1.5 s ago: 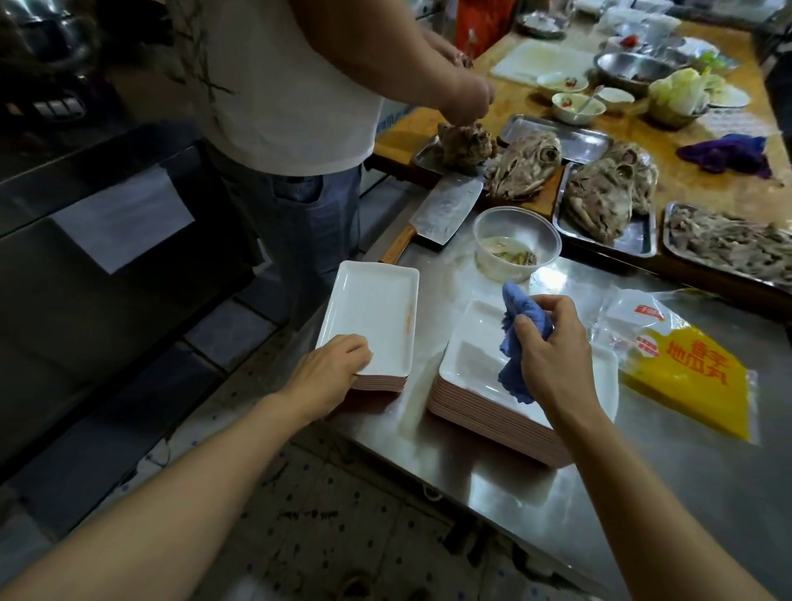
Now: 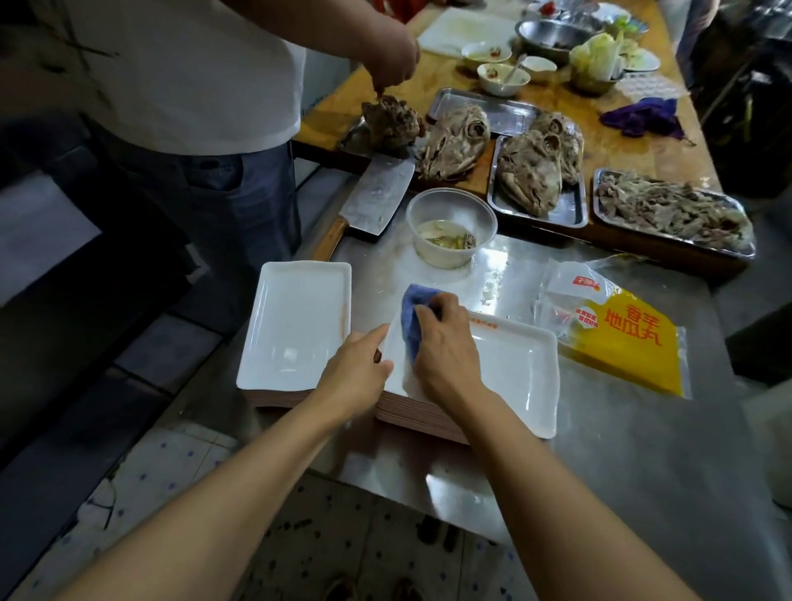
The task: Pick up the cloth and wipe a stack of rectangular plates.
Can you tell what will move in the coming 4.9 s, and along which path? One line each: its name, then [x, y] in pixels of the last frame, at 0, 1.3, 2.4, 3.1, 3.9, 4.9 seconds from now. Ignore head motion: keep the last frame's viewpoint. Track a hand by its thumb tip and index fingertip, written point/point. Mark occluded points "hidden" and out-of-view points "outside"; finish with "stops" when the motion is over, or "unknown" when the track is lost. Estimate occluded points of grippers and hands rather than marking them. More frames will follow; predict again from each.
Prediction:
blue cloth: [417, 316] [531, 378] [593, 391] [617, 353] [354, 231] [475, 353]
red and white rectangular plate: [476, 368] [476, 368] [476, 368] [489, 321] [347, 360] [390, 271]
left hand: [387, 352]/[395, 320] [385, 354]/[400, 323] [468, 415]/[485, 370] [501, 340]/[520, 304] [318, 320]/[324, 295] [340, 275]/[341, 253]
right hand: [417, 334]/[420, 312] [541, 403]/[527, 378] [614, 403]/[593, 400] [626, 349]/[615, 335] [359, 265]/[363, 234] [441, 354]/[496, 285]

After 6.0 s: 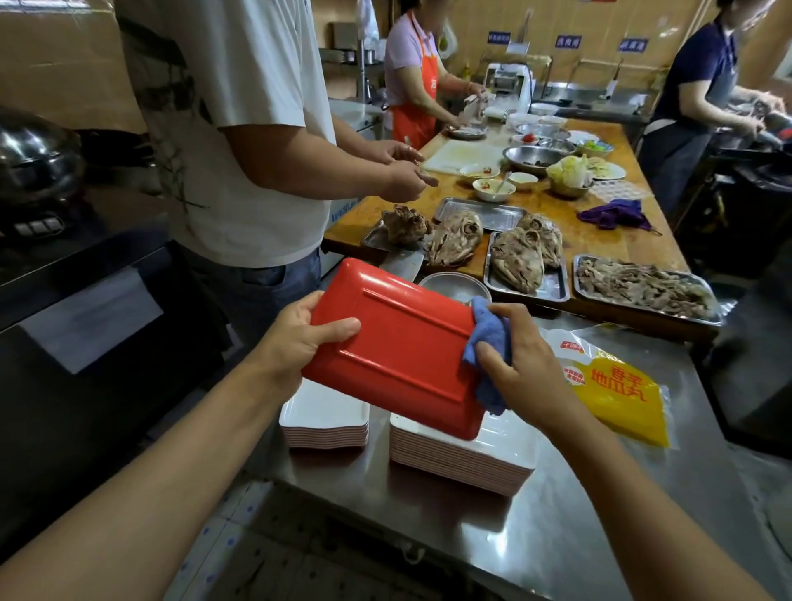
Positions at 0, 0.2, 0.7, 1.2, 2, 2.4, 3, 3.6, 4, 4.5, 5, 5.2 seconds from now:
blue cloth: [488, 351] [479, 316] [407, 360] [369, 340] [405, 356] [429, 377] [445, 383] [503, 406] [501, 418] [411, 393] [458, 373] [505, 384]
red and white rectangular plate: [398, 348] [404, 333] [414, 343] [340, 358] [298, 356] [317, 386] [326, 370] stops
left hand: [361, 326]/[359, 299] [364, 316]/[358, 300] [360, 324]/[367, 314] [299, 343]/[306, 326] [303, 362]/[309, 352] [304, 441]/[328, 421] [331, 436]/[340, 400] [397, 395]/[400, 384] [394, 400]/[403, 378] [393, 398]/[403, 386] stops
right hand: [476, 343]/[479, 309] [474, 338]/[476, 292] [405, 400]/[406, 351] [363, 357]/[368, 310] [402, 338]/[401, 340] [430, 362]/[426, 358] [445, 362]/[444, 363] [505, 416]/[507, 396] [514, 446]/[500, 435] [408, 419]/[405, 407] [464, 378]/[466, 369] [512, 397]/[513, 387]

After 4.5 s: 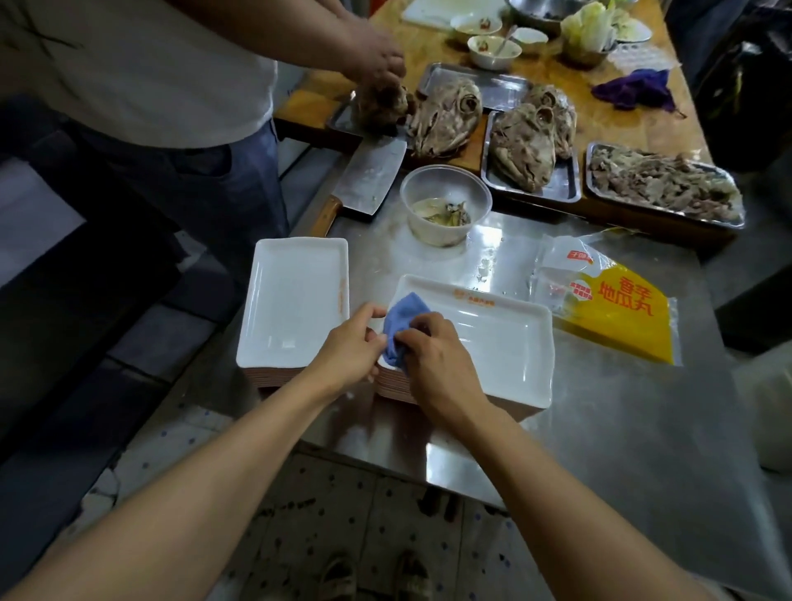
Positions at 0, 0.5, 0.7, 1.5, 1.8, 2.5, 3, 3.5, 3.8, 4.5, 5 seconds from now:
blue cloth: [402, 325] [458, 298] [515, 311] [412, 344] [510, 370] [583, 374] [619, 347] [445, 263] [374, 235] [476, 327] [537, 325]
red and white rectangular plate: [470, 341] [470, 341] [470, 341] [470, 341] [470, 341] [470, 341] [492, 316] [387, 347] [360, 357] [401, 277] [432, 300]
left hand: [379, 332]/[391, 316] [386, 334]/[388, 313] [384, 337]/[387, 316] [381, 335]/[388, 318] [380, 333]/[385, 317] [455, 385]/[479, 349] [497, 333]/[519, 305] [361, 315]/[369, 295] [326, 315]/[333, 290] [339, 254]/[335, 241] [383, 241]/[339, 148]
right hand: [399, 356]/[395, 342] [467, 305]/[468, 293] [523, 326]/[523, 313] [417, 375]/[409, 351] [525, 403]/[507, 377] [588, 385]/[586, 380] [612, 351]/[617, 345] [432, 290]/[438, 257] [372, 259]/[383, 233] [445, 325]/[485, 309] [502, 344]/[540, 301]

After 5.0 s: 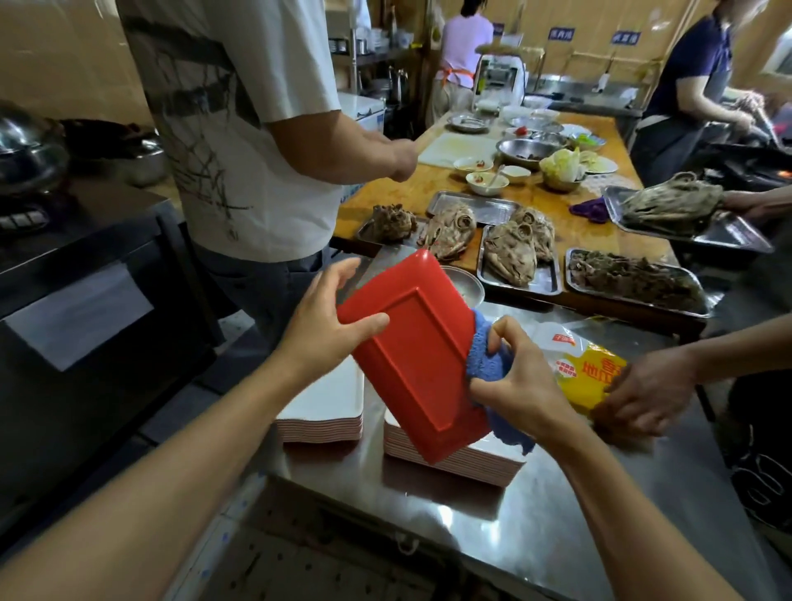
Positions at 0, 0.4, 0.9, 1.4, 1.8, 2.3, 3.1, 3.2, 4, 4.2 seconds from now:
blue cloth: [491, 372] [470, 342] [479, 321] [462, 357] [346, 368] [342, 354] [406, 360] [411, 365] [446, 384] [455, 387]
red and white rectangular plate: [421, 356] [414, 366] [405, 350] [409, 345] [388, 352] [330, 361] [312, 343] [316, 365] stops
left hand: [386, 314]/[361, 258] [403, 338]/[403, 300] [369, 326]/[370, 308] [364, 321]/[359, 322] [333, 332]/[348, 324] [271, 340]/[281, 326] [311, 350]/[311, 348] [314, 363]/[319, 358] [319, 418]/[326, 397] [336, 421]/[329, 397]
right hand: [470, 387]/[491, 354] [457, 361]/[458, 325] [470, 341]/[478, 308] [452, 392]/[460, 350] [335, 408]/[335, 360] [336, 363]/[337, 321] [406, 337]/[396, 341] [416, 343]/[404, 346] [451, 366]/[441, 365] [458, 368]/[450, 368]

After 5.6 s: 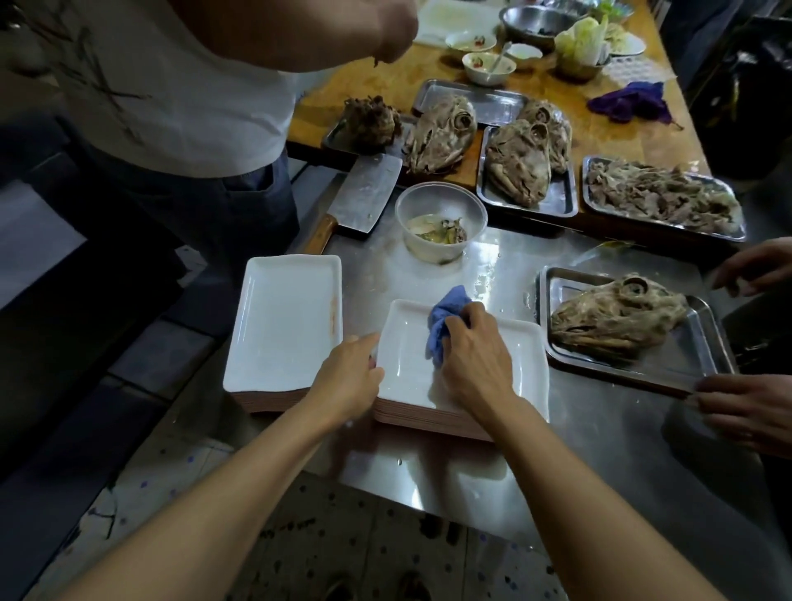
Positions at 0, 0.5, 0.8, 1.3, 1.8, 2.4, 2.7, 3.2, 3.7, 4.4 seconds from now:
blue cloth: [447, 318] [392, 354] [398, 373] [478, 388] [507, 394] [569, 424] [586, 397] [533, 323] [392, 274] [460, 362]
red and white rectangular plate: [462, 361] [462, 361] [462, 361] [482, 362] [463, 366] [463, 366] [470, 347] [415, 364] [366, 396] [391, 315]
left hand: [376, 361]/[387, 345] [371, 363]/[394, 341] [375, 359]/[381, 327] [391, 372]/[380, 335] [374, 372]/[377, 339] [440, 404]/[462, 390] [465, 378]/[485, 367] [380, 341]/[391, 346] [325, 363]/[336, 363] [328, 308]/[336, 311]
right hand: [447, 330]/[445, 324] [402, 370]/[392, 362] [404, 397]/[397, 383] [502, 424]/[487, 408] [538, 429]/[520, 416] [593, 408]/[569, 400] [621, 393]/[595, 378] [556, 320]/[537, 295] [389, 295]/[386, 239] [434, 379]/[465, 314]

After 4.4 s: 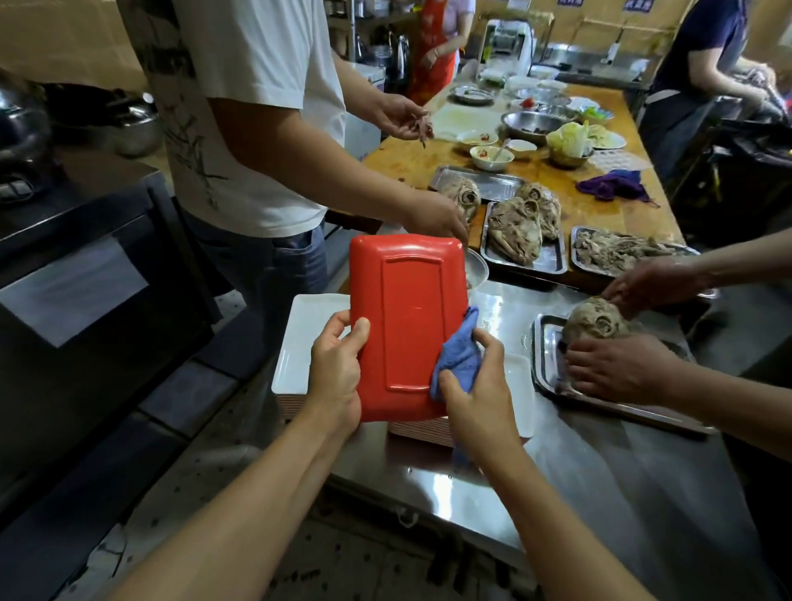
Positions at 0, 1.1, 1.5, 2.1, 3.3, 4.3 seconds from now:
blue cloth: [458, 359] [445, 305] [467, 308] [373, 347] [415, 329] [440, 351]
red and white rectangular plate: [408, 327] [401, 345] [394, 318] [404, 326] [305, 308] [323, 341]
left hand: [364, 318]/[370, 318] [384, 313]/[382, 288] [351, 294]/[354, 286] [352, 312]/[367, 312] [301, 318]/[298, 319] [320, 394]/[333, 369]
right hand: [438, 371]/[461, 325] [444, 335]/[442, 286] [472, 340]/[466, 282] [379, 384]/[377, 334] [420, 312]/[416, 302] [442, 333]/[440, 327]

